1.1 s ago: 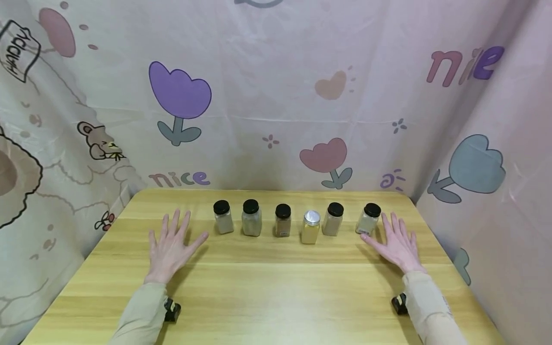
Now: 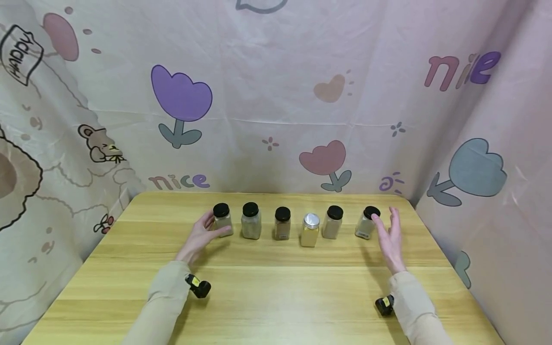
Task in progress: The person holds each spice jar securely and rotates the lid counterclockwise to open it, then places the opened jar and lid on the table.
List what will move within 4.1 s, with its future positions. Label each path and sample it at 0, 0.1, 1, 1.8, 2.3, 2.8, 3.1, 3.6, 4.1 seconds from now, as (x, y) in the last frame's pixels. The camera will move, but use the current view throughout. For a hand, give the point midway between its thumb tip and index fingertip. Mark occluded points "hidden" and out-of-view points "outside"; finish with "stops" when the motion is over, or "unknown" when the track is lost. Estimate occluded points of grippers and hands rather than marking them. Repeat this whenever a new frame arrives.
square spice jar with pale powder: (223, 224) (224, 224) (232, 242) (265, 258) (278, 263) stops
black lid with white liner: (221, 210) (221, 210) (230, 228) (264, 243) (278, 247) stops
left hand: (215, 220) (217, 220) (223, 240) (259, 257) (271, 262) (275, 262) stops
right hand: (381, 211) (380, 211) (362, 216) (296, 244) (271, 251) stops

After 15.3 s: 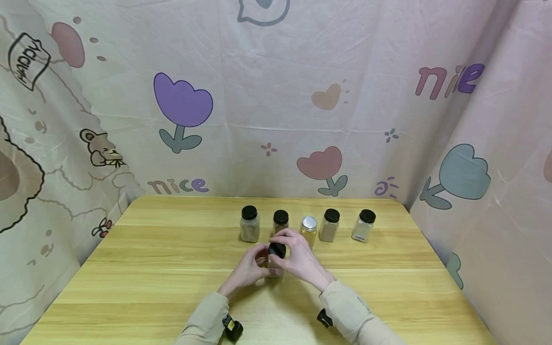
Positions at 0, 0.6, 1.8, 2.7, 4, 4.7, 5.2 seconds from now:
square spice jar with pale powder: (276, 266) (276, 266) (268, 259) (235, 248) (215, 226) stops
black lid with white liner: (277, 249) (277, 248) (277, 245) (258, 264) (229, 260) (218, 253) (215, 255)
left hand: (274, 265) (274, 265) (265, 264) (228, 248) (204, 226) (188, 229) (186, 230)
right hand: (264, 251) (263, 252) (264, 248) (251, 268) (219, 263) (209, 255) (209, 254)

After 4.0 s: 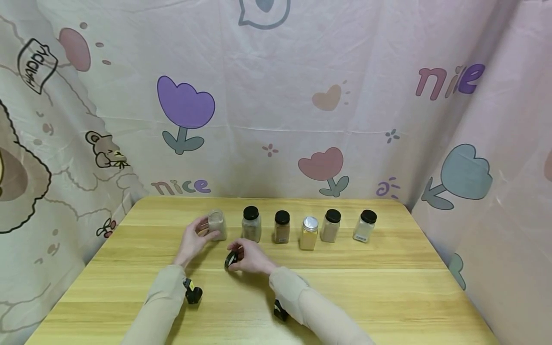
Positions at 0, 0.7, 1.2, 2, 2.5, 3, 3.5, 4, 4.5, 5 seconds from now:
black lid with white liner: (231, 260) (220, 253) (216, 254) stops
wide spice jar with gray-green contents: (252, 230) (252, 230) (252, 230) (252, 230) (252, 230) (252, 230) (251, 230) (252, 232) (254, 238) (260, 248)
black lid of wide jar: (251, 213) (251, 213) (251, 213) (251, 213) (251, 213) (251, 213) (251, 213) (251, 215) (252, 222) (259, 231)
left hand: (206, 226) (190, 229) (189, 230) (199, 236) (227, 237) (238, 230) (241, 226) (243, 228) (245, 236) (253, 246)
right hand: (221, 263) (211, 255) (211, 254) (240, 260) (259, 260) (272, 261) (276, 260) (276, 260) (275, 260) (274, 252)

